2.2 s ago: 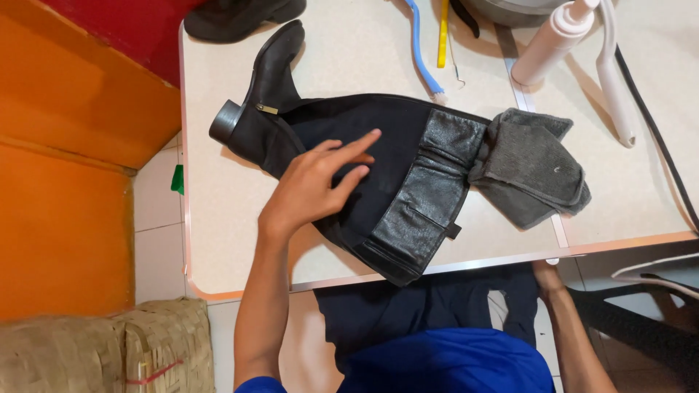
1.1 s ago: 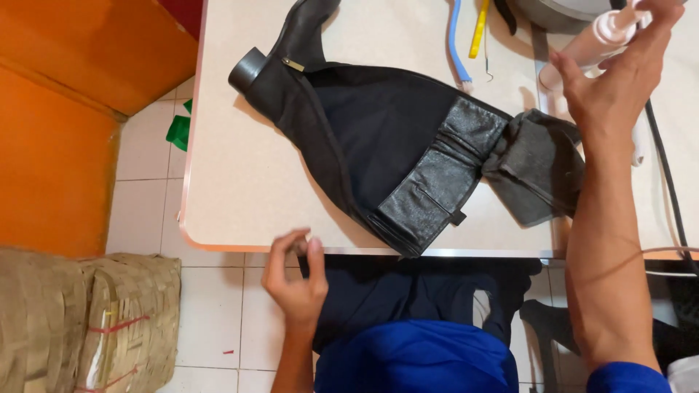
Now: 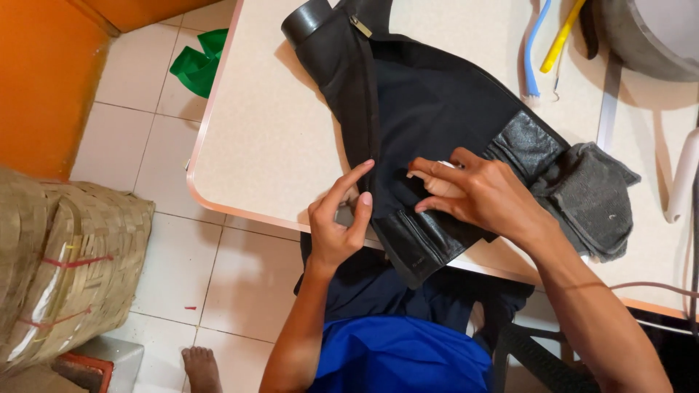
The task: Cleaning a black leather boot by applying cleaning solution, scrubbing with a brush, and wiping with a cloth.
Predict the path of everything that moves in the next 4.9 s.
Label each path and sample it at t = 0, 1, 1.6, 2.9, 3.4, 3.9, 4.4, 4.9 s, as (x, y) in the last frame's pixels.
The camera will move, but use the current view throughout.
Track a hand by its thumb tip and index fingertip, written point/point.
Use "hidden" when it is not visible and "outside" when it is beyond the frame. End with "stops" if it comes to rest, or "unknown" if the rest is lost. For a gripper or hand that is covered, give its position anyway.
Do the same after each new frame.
black leather boot: (421, 120) (425, 118) (436, 124) (423, 122) (427, 120) (428, 117) stops
white pump bottle: (442, 180) (446, 179) outside (648, 95) stops
white long-handled sponge brush: (688, 158) (688, 158) hidden hidden (509, 157) (508, 142) (512, 142) (511, 150)
left hand: (364, 192)/(370, 163) (367, 194)/(371, 163) (373, 127)/(374, 100) (327, 21)/outside (328, 21)/(284, 1) (335, 24)/(287, 0) (337, 24)/outside (371, 31)/outside
right hand: (421, 206)/(411, 163) (424, 205)/(423, 164) outside outside/(689, 165) (471, 175)/(465, 162) (460, 165)/(459, 156) (469, 157)/(467, 160) (459, 163)/(465, 160)

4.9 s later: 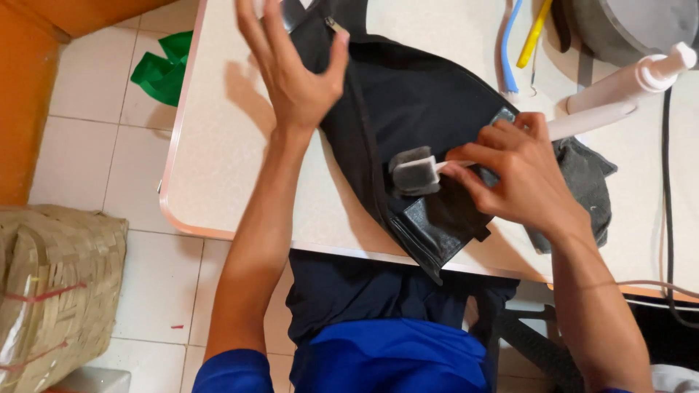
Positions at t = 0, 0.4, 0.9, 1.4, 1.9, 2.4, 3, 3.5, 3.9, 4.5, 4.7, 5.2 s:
white long-handled sponge brush: (497, 151) (489, 158) (483, 130) (488, 132) (506, 125) (490, 168) (624, 72) outside outside (583, 121) (522, 173) (511, 160)
left hand: (347, 36)/outside (388, 156)/(409, 151) (394, 165)/(412, 152) (393, 165)/(415, 151) (392, 166)/(415, 152) (394, 169)/(416, 150) (326, 19)/outside (226, 31)/(211, 11) (232, 26)/(219, 7) (376, 74)/(371, 71) (396, 156)/(408, 156) (385, 163)/(415, 161)
right hand: (447, 167)/(453, 163) (456, 179)/(444, 170) (464, 168)/(432, 165) (476, 166)/(444, 159) (475, 137)/(467, 129) (476, 173)/(442, 165) outside outside outside (649, 114)/(631, 103) (507, 180)/(472, 163) (494, 168)/(449, 161)

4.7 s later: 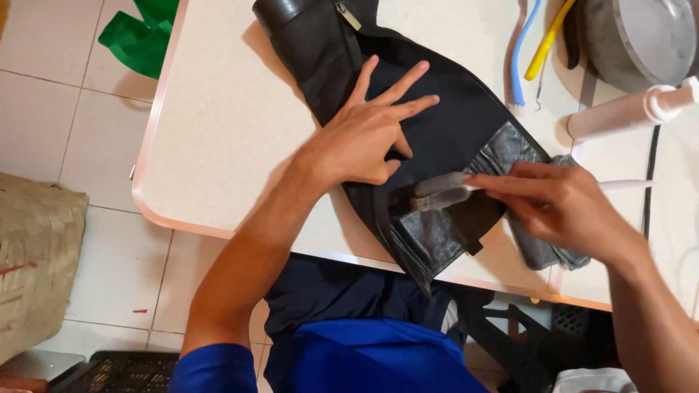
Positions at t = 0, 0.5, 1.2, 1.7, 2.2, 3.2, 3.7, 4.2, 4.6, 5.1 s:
white long-handled sponge brush: (519, 186) (505, 172) (491, 182) (518, 164) (484, 181) (493, 174) (475, 187) (485, 185) (480, 189) (494, 193)
left hand: (396, 157)/(408, 157) (382, 162)/(414, 162) (389, 168)/(407, 158) (378, 174)/(413, 161) (384, 172)/(405, 157) (374, 170)/(392, 162) stops
right hand: (506, 193)/(474, 172) (494, 178)/(449, 168) (489, 184)/(434, 178) (505, 166)/(453, 158) (486, 180)/(433, 168) (490, 177)/(443, 161) (477, 179)/(427, 169) (471, 187)/(428, 176) (465, 189)/(426, 181) (477, 203)/(436, 191)

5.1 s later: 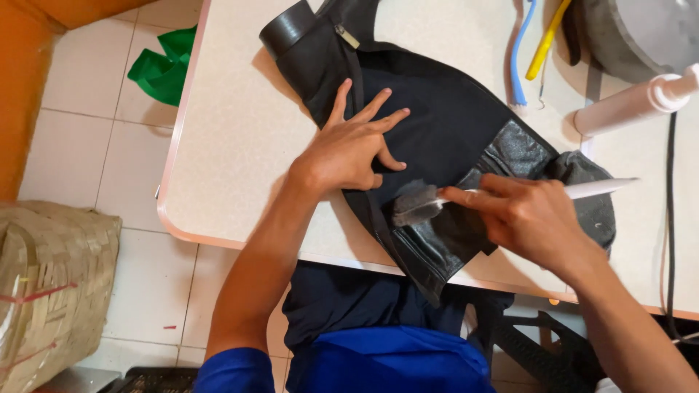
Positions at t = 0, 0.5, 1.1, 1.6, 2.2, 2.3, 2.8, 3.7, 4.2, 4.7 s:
white long-handled sponge brush: (500, 194) (504, 179) (505, 174) (487, 189) (481, 196) (496, 185) (500, 185) (486, 175) (496, 175) (533, 171)
right hand: (484, 205)/(443, 196) (492, 183)/(446, 174) (483, 180)/(445, 170) (474, 192)/(433, 179) (467, 197)/(426, 186) (475, 191)/(435, 178) (494, 189)/(449, 181) (472, 179)/(430, 170) (487, 180)/(443, 167) (527, 180)/(465, 164)

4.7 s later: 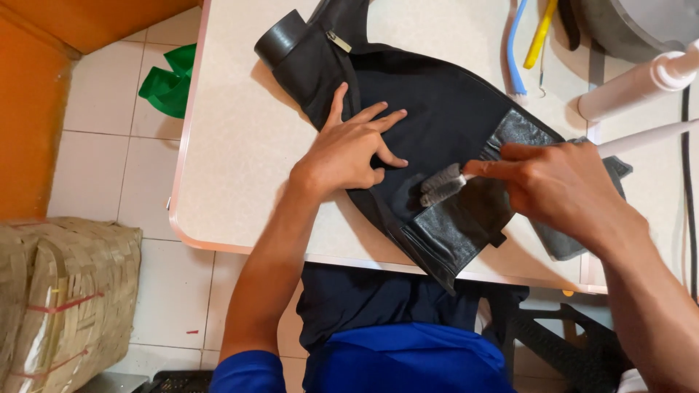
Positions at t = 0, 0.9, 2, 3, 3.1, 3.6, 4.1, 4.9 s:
white long-handled sponge brush: (535, 160) (532, 157) (525, 157) (605, 168) (637, 156) outside outside outside
gray cloth: (579, 213) (579, 213) (579, 213) (579, 213) (579, 213) (579, 213) (579, 213) (607, 199)
left hand: (376, 172)/(404, 172) (375, 173)/(403, 172) (370, 164)/(404, 171) (380, 161)/(406, 170) (386, 157)/(407, 163) (397, 110)/(404, 107) (405, 125)/(407, 127) (411, 147)/(417, 143)
right hand: (530, 171)/(466, 158) (526, 175)/(469, 162) (506, 169)/(455, 168) (598, 173)/(574, 140) (633, 174)/(621, 134) outside outside (667, 184)/(662, 186)

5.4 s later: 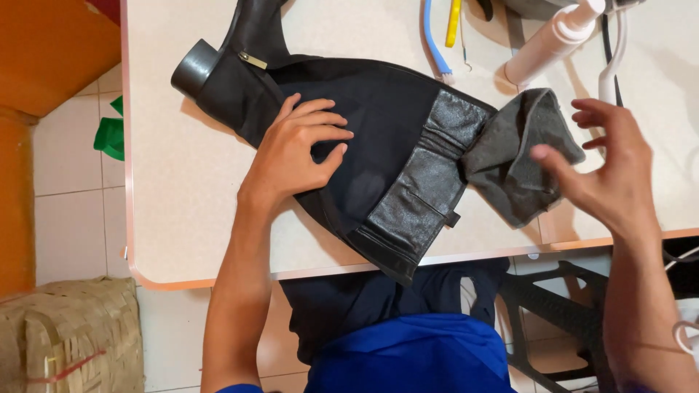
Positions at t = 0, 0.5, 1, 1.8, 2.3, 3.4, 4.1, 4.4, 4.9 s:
gray cloth: (522, 156) (525, 160) (580, 193) (500, 150) (505, 138) (603, 127) (447, 140) (487, 156) (380, 172)
left hand: (344, 146)/(352, 139) (444, 153)/(461, 128) (605, 149)/(594, 139) (497, 38)/(495, 25) (489, 55)/(486, 49) (537, 69)/(493, 111) (430, 202)/(433, 156) (460, 134)/(504, 104) (321, 185)/(347, 151)
right hand: (540, 147)/(575, 102) (578, 129)/(573, 121) (619, 171)/(623, 151) (541, 160)/(543, 161) (513, 171)/(498, 169) (627, 120)/(689, 101) (469, 178)/(462, 169) (480, 179)/(527, 85) (388, 183)/(370, 154)

